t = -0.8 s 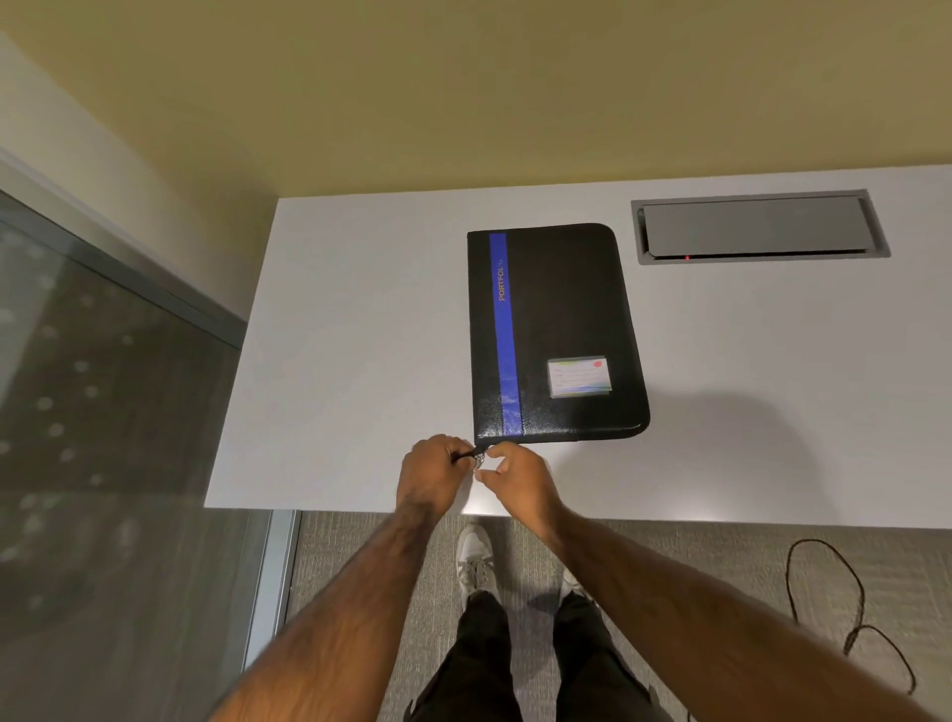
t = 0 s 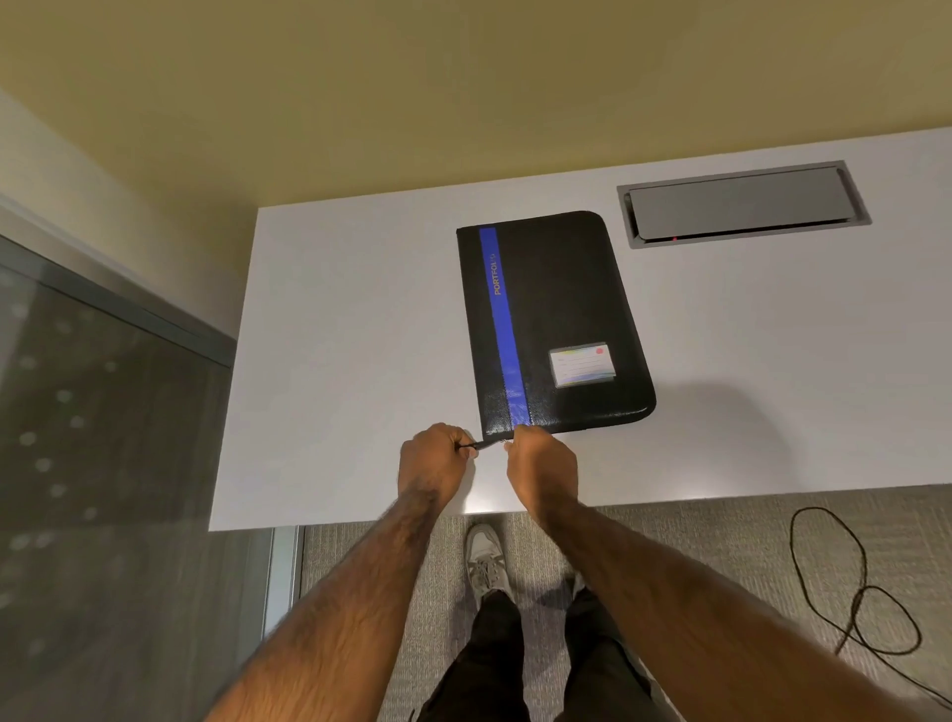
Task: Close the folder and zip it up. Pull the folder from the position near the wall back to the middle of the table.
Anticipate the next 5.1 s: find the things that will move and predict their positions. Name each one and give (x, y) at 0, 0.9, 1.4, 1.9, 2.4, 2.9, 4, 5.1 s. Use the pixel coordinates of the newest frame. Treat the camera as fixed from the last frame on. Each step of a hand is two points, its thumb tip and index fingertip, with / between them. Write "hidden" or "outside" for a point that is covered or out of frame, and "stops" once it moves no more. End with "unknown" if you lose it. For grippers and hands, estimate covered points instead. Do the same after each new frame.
left hand: (463, 448)/(474, 452) (455, 444)/(468, 450) (433, 426)/(434, 419) (605, 434)/(620, 419) (607, 451)/(630, 419) (606, 389)/(606, 381) (639, 318)/(633, 298) (614, 234)/(619, 217)
right hand: (509, 447)/(517, 445) (611, 428)/(613, 436) (632, 432)/(636, 442) (641, 425)/(642, 435) (643, 380)/(642, 366) (644, 321)/(643, 319) (653, 329)/(622, 327) (619, 349)/(624, 349)

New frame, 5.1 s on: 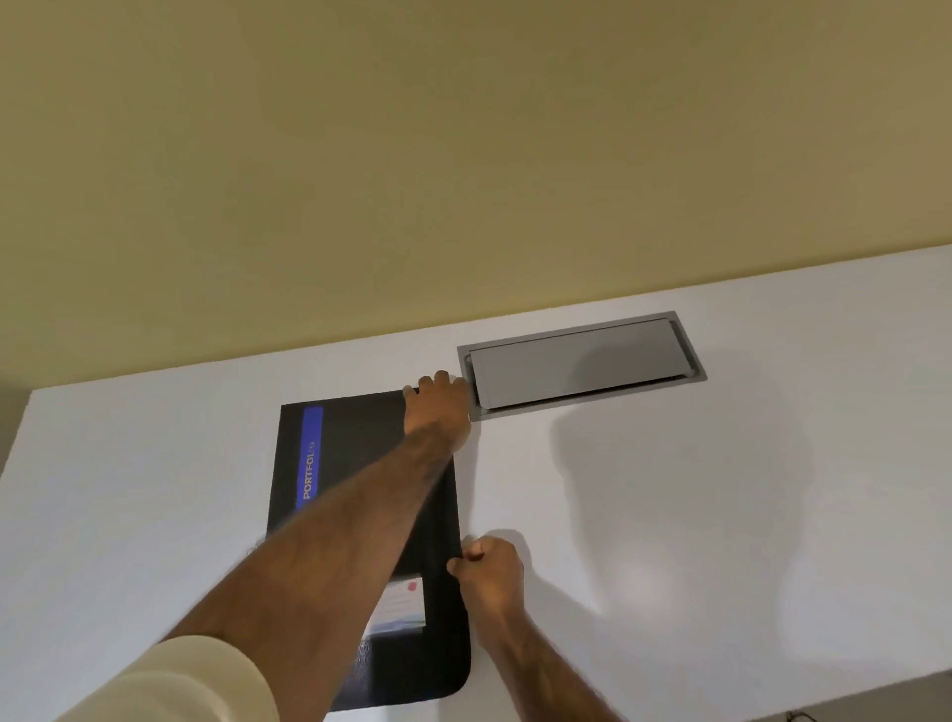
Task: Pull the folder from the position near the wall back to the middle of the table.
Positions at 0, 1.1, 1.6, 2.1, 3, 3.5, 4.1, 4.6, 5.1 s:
black zippered portfolio folder with blue stripe: (372, 536) (387, 534) (382, 526) (381, 533) (375, 537) (384, 487) (389, 456) stops
left hand: (444, 415)/(453, 388) (418, 380)/(411, 369) (344, 381)/(333, 386) (264, 409)/(264, 413) (289, 550)/(292, 535) (300, 488)/(294, 478) (306, 461)/(300, 450) (310, 464)/(307, 452) (356, 481)/(316, 445)
right hand: (454, 559)/(457, 562) (430, 397)/(430, 400) (429, 392)/(441, 402) (433, 395)/(440, 404) (454, 509)/(448, 506) (465, 466)/(457, 449) (469, 435)/(455, 427) (468, 428)/(456, 426) (427, 466)/(446, 422)

